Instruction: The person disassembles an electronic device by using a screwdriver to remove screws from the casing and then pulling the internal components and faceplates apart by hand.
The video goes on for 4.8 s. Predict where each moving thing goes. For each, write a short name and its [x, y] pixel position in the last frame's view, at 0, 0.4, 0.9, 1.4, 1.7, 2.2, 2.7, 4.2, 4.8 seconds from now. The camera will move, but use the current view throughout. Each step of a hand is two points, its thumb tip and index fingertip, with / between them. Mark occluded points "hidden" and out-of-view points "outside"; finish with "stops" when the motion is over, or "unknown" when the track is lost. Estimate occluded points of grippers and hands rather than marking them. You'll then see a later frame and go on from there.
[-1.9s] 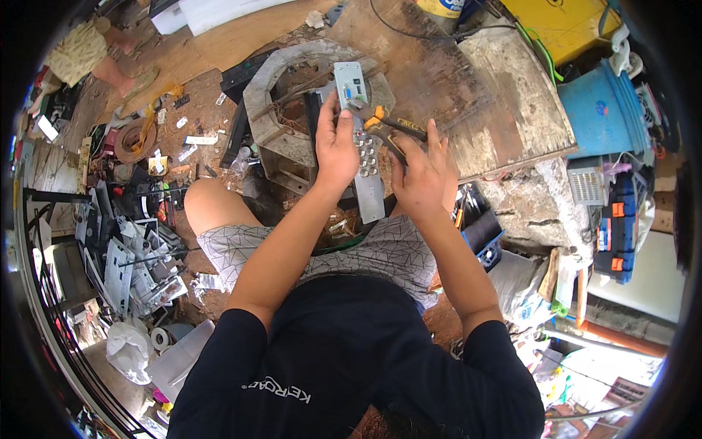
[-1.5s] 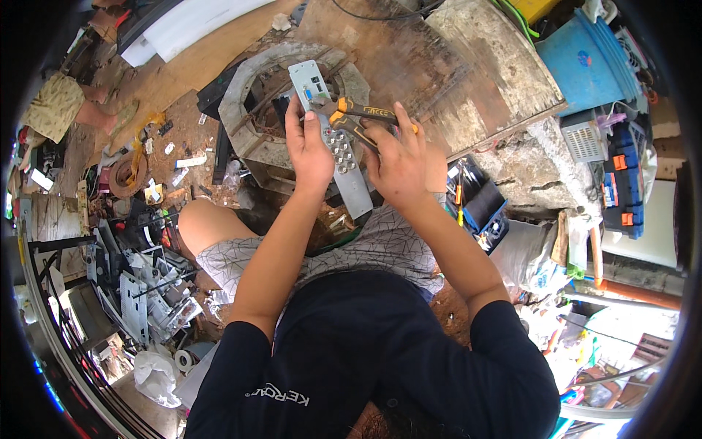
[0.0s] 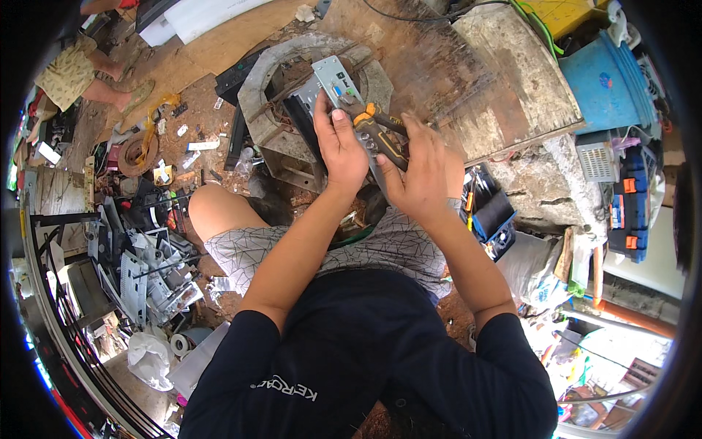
gray metal DVR chassis: [347, 123] [353, 136] [353, 136] [349, 145] [351, 144] [344, 144] [327, 128] [335, 101] [335, 101]
orange and black pliers: [372, 122] [380, 103] [377, 110] [377, 111] [379, 110] [383, 90] [379, 83] hidden hidden
left hand: [336, 111]/[324, 92] [329, 110]/[323, 92] [329, 110]/[323, 92] [327, 118]/[324, 96] [330, 117]/[327, 96] [324, 114]/[321, 96] [301, 94]/[304, 84] [353, 102]/[309, 74] [354, 101]/[313, 74]
right hand: [382, 157]/[404, 118] [403, 127]/[402, 87] [397, 138]/[403, 101] [412, 127]/[398, 102] [416, 131]/[400, 104] [417, 89]/[395, 61] [389, 96]/[387, 73] [321, 70]/[333, 72] [323, 68]/[337, 70]

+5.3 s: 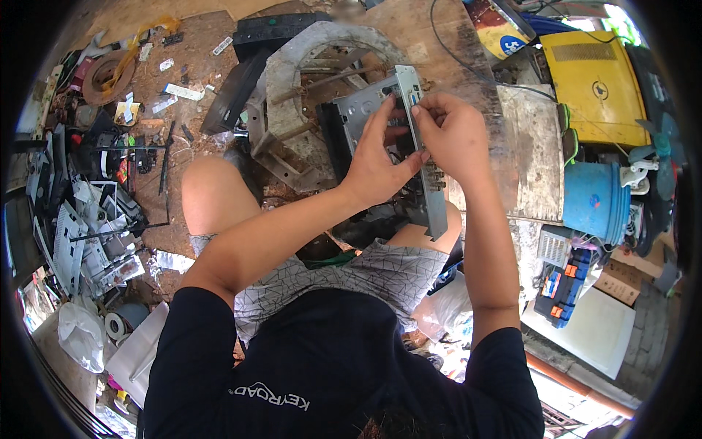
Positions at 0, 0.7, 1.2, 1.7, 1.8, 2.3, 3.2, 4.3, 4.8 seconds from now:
right hand: [413, 107]/[421, 112] [419, 112]/[423, 102] [421, 135]/[432, 94] [422, 137]/[428, 100] [422, 137]/[428, 101] [418, 139]/[429, 101] [417, 113]/[425, 108] stops

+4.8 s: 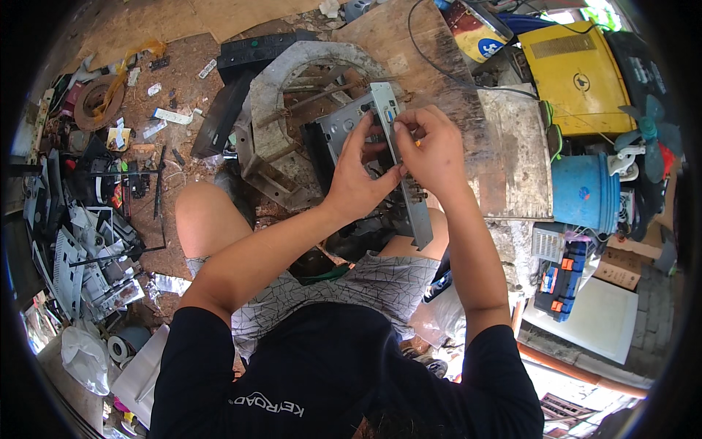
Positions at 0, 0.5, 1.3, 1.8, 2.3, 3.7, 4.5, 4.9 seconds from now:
left hand: [403, 171]/[369, 113] [404, 170]/[367, 113] [403, 170]/[368, 114] [403, 170]/[367, 114] [401, 167]/[366, 112] [399, 167]/[368, 113] [397, 168]/[358, 111] [387, 165]/[339, 104]
right hand: [398, 125]/[402, 120] [387, 106]/[395, 103] [387, 106]/[398, 108] [389, 107]/[397, 106] [387, 104]/[397, 107] [389, 102]/[401, 105] [418, 98]/[423, 95] [430, 147]/[443, 134]

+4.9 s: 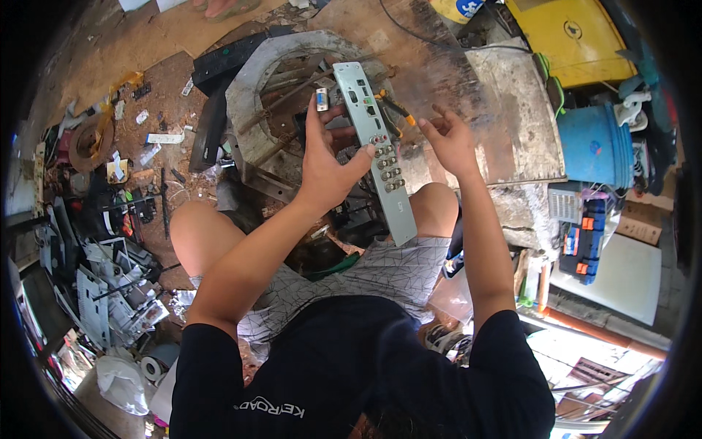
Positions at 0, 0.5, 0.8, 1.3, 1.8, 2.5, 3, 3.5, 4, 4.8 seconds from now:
gray metal DVR chassis: [374, 151] [364, 155] [352, 161] [303, 172] [254, 166] [276, 174] [353, 156] [371, 157] stops
orange-handled screwdriver: hidden hidden hidden [442, 217] [442, 217] [453, 228] [509, 179] [443, 136] stops
left hand: [372, 150]/[314, 96] [362, 150]/[307, 95] [343, 148]/[305, 95] [279, 138]/[273, 100] [243, 99]/[205, 93] [246, 101]/[239, 96] [340, 105]/[343, 101] [361, 115]/[362, 104] [363, 118]/[365, 104] [367, 118]/[367, 107]
right hand: [422, 122]/[435, 106] [405, 121]/[429, 97] [392, 123]/[413, 100] [470, 189]/[476, 183] [414, 253]/[420, 250] [445, 233]/[444, 229] [519, 196]/[518, 175] [472, 146]/[458, 131] [474, 142]/[457, 127] [478, 145]/[457, 124]

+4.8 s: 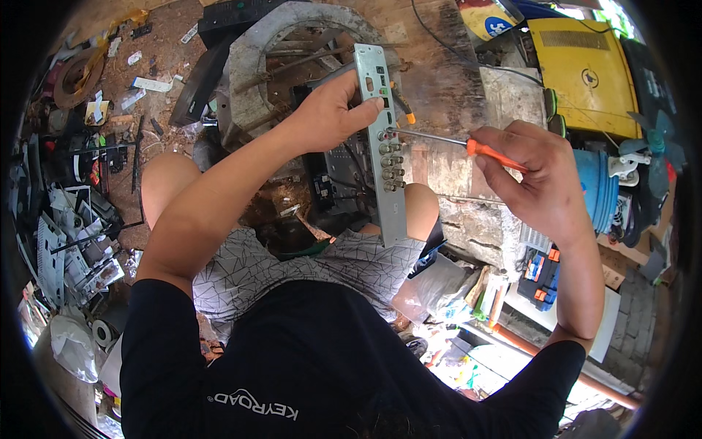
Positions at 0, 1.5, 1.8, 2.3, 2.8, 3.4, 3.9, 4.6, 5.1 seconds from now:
orange-handled screwdriver: [467, 145] [457, 132] [450, 137] [456, 131] [457, 129] [453, 125] [457, 128] stops
right hand: [493, 161]/[480, 136] [471, 134]/[479, 135] [464, 148]/[472, 137] [478, 135]/[449, 98] [489, 126]/[470, 105] [487, 126]/[455, 93] [491, 128]/[473, 93] [490, 137]/[475, 98] [498, 141]/[473, 92]

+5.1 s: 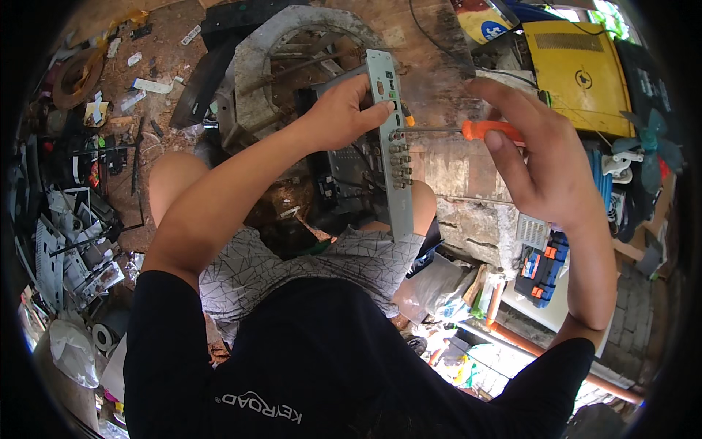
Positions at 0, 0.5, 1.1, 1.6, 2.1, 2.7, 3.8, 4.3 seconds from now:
gray metal DVR chassis: [382, 148] [384, 150] [333, 139] [365, 153] [367, 150] [374, 155] [349, 150] [361, 149]
orange-handled screwdriver: [462, 130] [469, 134] [449, 193] [395, 182] [391, 177] [392, 183] [427, 207] [435, 218]
left hand: [387, 107]/[387, 98] [389, 110]/[388, 98] [342, 80]/[340, 73] [347, 98]/[353, 90] [339, 101]/[353, 96] [350, 121]/[371, 113] [355, 176]/[339, 144] [372, 185]/[349, 144]
right hand: [496, 141]/[474, 96] [496, 149]/[483, 111] [430, 215]/[460, 187] [352, 220]/[428, 175] [346, 218]/[419, 168] [359, 220]/[421, 170] [414, 221]/[444, 201] [420, 223]/[441, 214]

